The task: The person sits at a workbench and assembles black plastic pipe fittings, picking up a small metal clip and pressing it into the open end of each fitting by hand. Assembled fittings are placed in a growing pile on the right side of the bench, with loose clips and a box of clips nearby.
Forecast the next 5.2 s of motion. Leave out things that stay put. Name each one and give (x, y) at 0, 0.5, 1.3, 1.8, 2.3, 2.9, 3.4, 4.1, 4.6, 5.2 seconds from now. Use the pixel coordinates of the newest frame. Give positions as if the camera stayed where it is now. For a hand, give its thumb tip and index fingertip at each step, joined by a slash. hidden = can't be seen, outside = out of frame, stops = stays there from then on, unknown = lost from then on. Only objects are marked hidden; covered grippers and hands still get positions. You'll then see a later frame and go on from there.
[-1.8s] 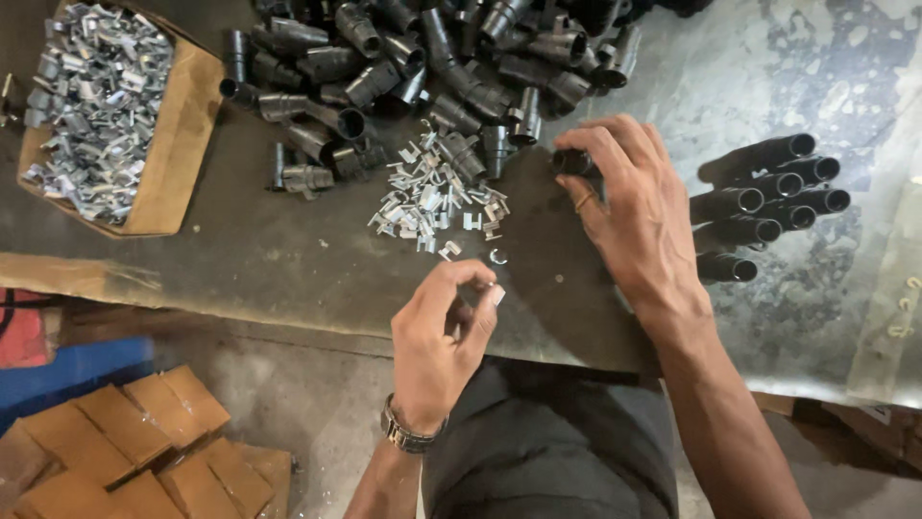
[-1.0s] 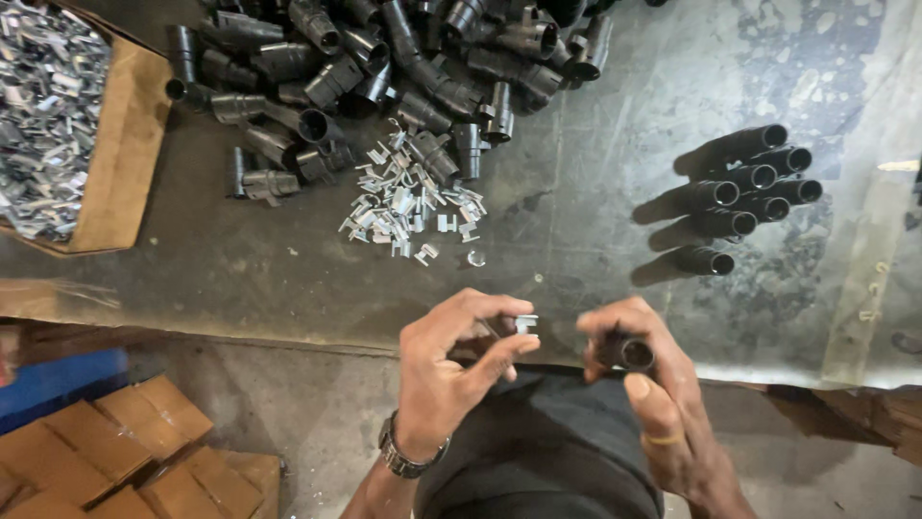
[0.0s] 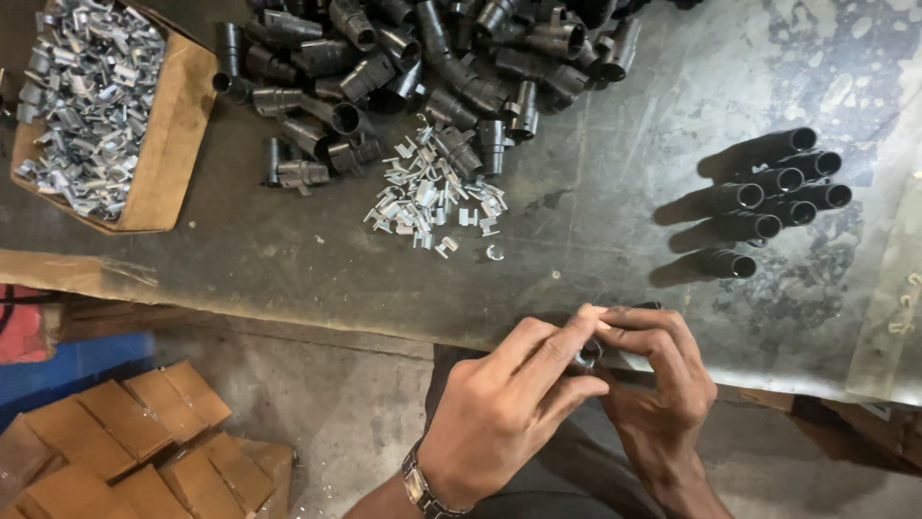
black plastic pipe fitting: (588, 355) (594, 344) (873, 285) (901, 204) (881, 188) (869, 182) stops
black plastic pipe fitting: (643, 307) (643, 307) (643, 307) (666, 298) (729, 142) (742, 137) stops
black plastic pipe fitting: (457, 151) (457, 151) (457, 151) (457, 151) (457, 151) (457, 151) (524, 222) (588, 211) (586, 270) (554, 302)
small metal clip: hidden hidden hidden hidden hidden hidden (496, 251) (454, 263) (475, 287) (540, 311)
left hand: (595, 380)/(584, 323) (598, 370)/(593, 327) (668, 370)/(704, 344) (665, 316)/(689, 283) (723, 156)/(748, 115) (417, 225)/(419, 203) (486, 282)/(486, 256) (454, 296)/(462, 268) (481, 300)/(471, 275) (547, 325)/(543, 293)
right hand: (585, 352)/(606, 330) (595, 338)/(618, 327) (849, 296)/(894, 282) (863, 225)/(921, 205) (852, 215)/(921, 176) (498, 259)/(483, 199) (512, 241)/(515, 207) (578, 234)/(587, 188) (573, 289)/(581, 251) (554, 318)/(574, 280)

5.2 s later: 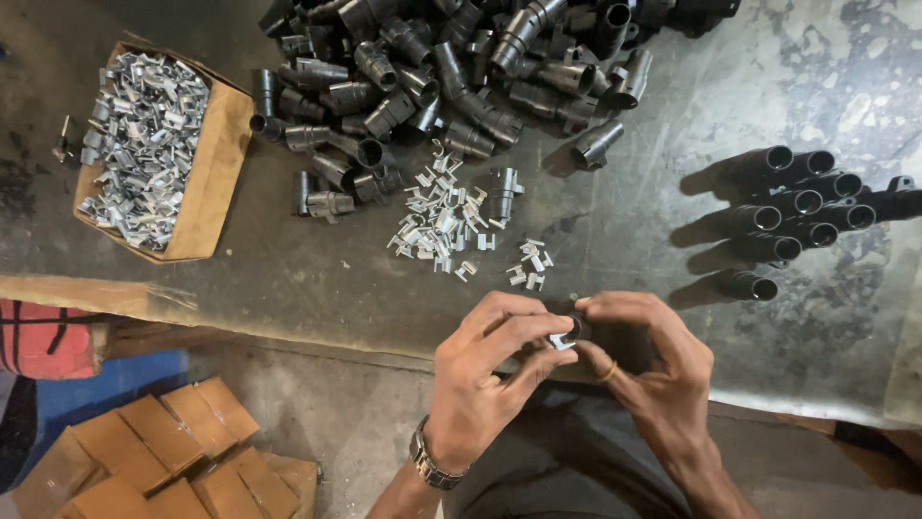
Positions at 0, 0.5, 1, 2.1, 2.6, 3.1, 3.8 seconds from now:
black plastic pipe fitting: (575, 329) (581, 323) (653, 260) hidden (728, 303) stops
black plastic pipe fitting: (598, 143) (598, 143) (598, 143) (584, 175) (570, 220) (623, 325) (638, 354)
small metal clip: hidden hidden (521, 277) (482, 304) (497, 306) (546, 330) (583, 358)
left hand: (568, 354)/(563, 323) (571, 344)/(575, 296) (525, 306)/(518, 267) (501, 306)/(478, 294) (511, 317)/(499, 290) (552, 345)/(535, 316) (589, 374)/(573, 340)
right hand: (575, 345)/(594, 307) (581, 340)/(596, 308) (638, 283)/(677, 240) (594, 199)/(577, 157) (570, 241)/(566, 188) (589, 347)/(624, 309) (610, 358)/(636, 322)

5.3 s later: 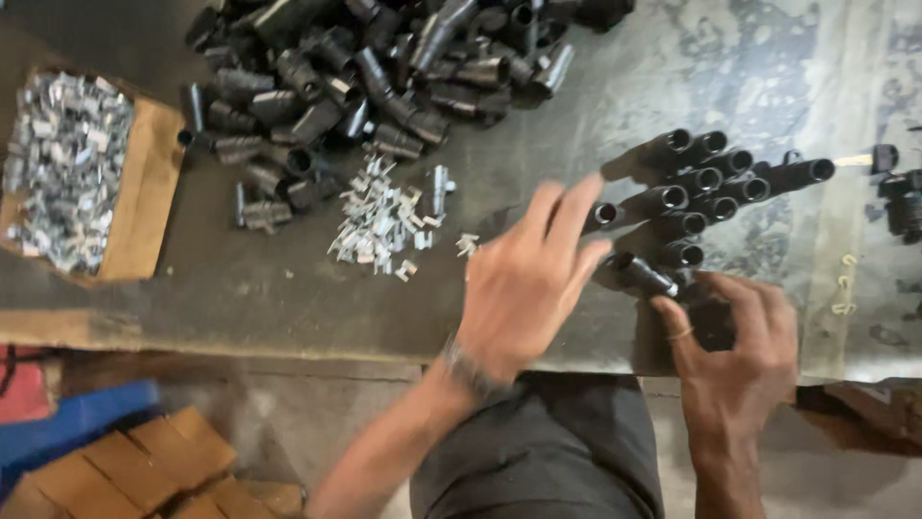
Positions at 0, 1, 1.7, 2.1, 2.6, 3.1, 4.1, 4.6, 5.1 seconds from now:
black plastic pipe fitting: (439, 190) (439, 190) (439, 190) (477, 230) (541, 340) (525, 347) (662, 298) (723, 246) (702, 247)
small metal clip: hidden hidden (405, 268) (392, 295) (466, 341) (502, 354) hidden hidden hidden
left hand: (603, 256)/(604, 203) (613, 302)/(607, 286) (394, 289)/(397, 259) (402, 301)/(389, 284) (465, 355)/(461, 328) (508, 369)/(494, 340) (523, 354)/(514, 321) (435, 310)/(422, 285) (460, 275)/(459, 250)
right hand: (660, 304)/(702, 287) (644, 314)/(693, 305) (454, 248)/(416, 193) (466, 253)/(463, 216) (534, 347)/(516, 309) (526, 357)/(525, 319) (613, 310)/(752, 286) (651, 255)/(778, 247) (436, 176)/(443, 72)

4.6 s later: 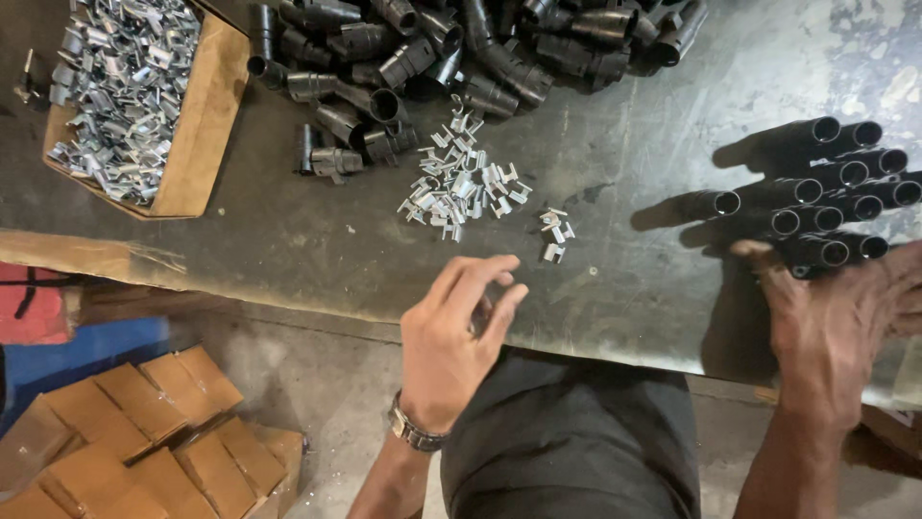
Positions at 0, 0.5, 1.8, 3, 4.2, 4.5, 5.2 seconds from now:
black plastic pipe fitting: hidden hidden (600, 220) (600, 220) (621, 219) (614, 242) (626, 325)
small metal clip: hidden hidden (519, 287) (621, 331) hidden hidden hidden
small metal clip: hidden hidden hidden hidden (563, 267) (552, 289) (602, 333)
left hand: (521, 289)/(514, 261) (546, 254)/(550, 227) (522, 303)/(515, 294) (631, 346)/(614, 318) (569, 276)/(554, 259) (548, 301)/(548, 275) (598, 346)/(591, 318)
right hand: (740, 254)/(878, 260) (532, 142)/(574, 19) (628, 335)/(622, 300) (635, 340)/(651, 311) (609, 264)/(609, 219) (605, 272)/(627, 217) (630, 344)/(634, 307)

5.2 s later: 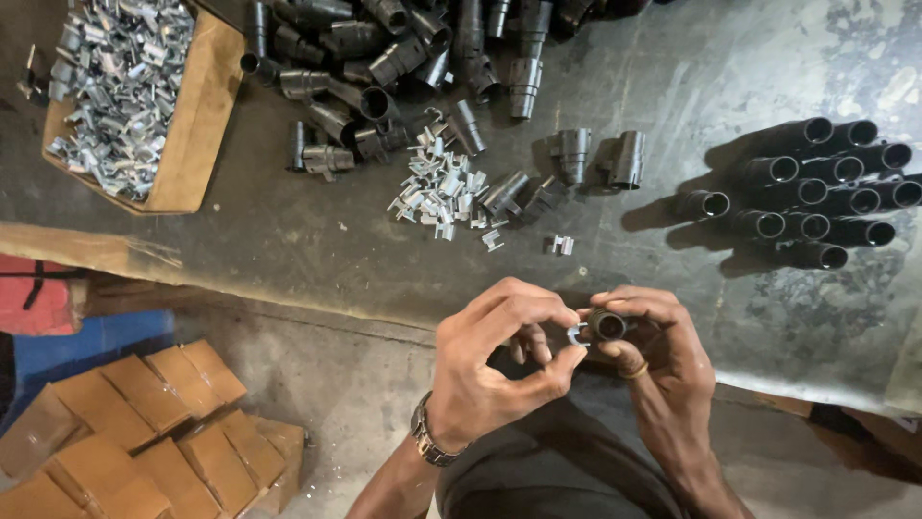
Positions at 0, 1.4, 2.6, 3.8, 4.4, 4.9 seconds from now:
black plastic pipe fitting: (608, 326) (827, 278) hidden hidden hidden hidden
black plastic pipe fitting: (627, 160) (627, 160) (606, 328) (607, 327) (613, 325) (758, 340)
small metal clip: (562, 245) (562, 245) (547, 324) (605, 333) (610, 328) hidden
left hand: (575, 347)/(566, 319) (558, 276)/(550, 238) (544, 332)/(542, 315) (612, 354)/(618, 301) (613, 345)/(615, 315) (578, 325)/(576, 274)
right hand: (610, 346)/(616, 308) (757, 275)/(846, 280) (605, 345)/(613, 306) (613, 337)/(630, 308) (619, 337)/(634, 307) (728, 325)/(766, 316)

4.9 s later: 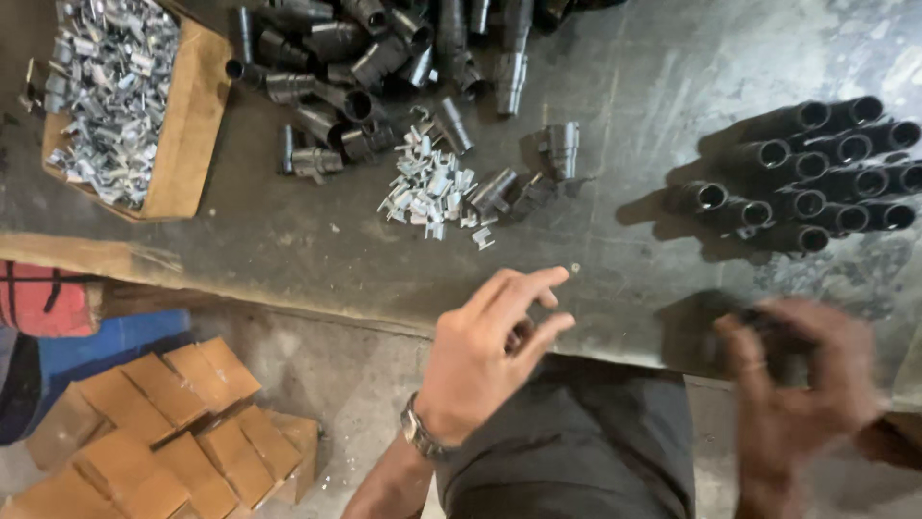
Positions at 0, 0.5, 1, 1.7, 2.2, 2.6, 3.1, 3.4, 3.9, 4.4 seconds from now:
black plastic pipe fitting: (532, 196) (532, 196) (572, 273) (594, 316) (603, 314) (603, 315) (735, 331) (814, 255) (804, 250) (804, 250)
black plastic pipe fitting: (562, 150) (562, 150) (562, 150) (562, 150) (562, 150) (562, 150) (562, 150) (562, 150) (567, 160) (573, 283)
small metal clip: hidden (479, 239) (494, 297) (578, 324) (588, 324) (591, 324) hidden hidden hidden hidden
small metal clip: hidden hidden (466, 251) (466, 251) (466, 251) (466, 251) (466, 251) (469, 259) (475, 273) (508, 292)
left hand: (567, 323)/(563, 272) (491, 249)/(481, 228) (500, 299)/(491, 285) (573, 332)/(579, 309) (596, 345)/(589, 315) (596, 342)/(591, 311) (605, 333)/(590, 270) (526, 274)/(513, 231) (488, 275)/(473, 260) (514, 310)/(507, 284)
right hand: (724, 320)/(763, 310) (637, 309)/(666, 289) (575, 297)/(574, 240) (587, 338)/(604, 298) (599, 330)/(623, 303) (603, 328)/(620, 305) (667, 316)/(726, 300) (753, 274)/(836, 272) (562, 204)/(589, 152) (563, 303)/(585, 269)

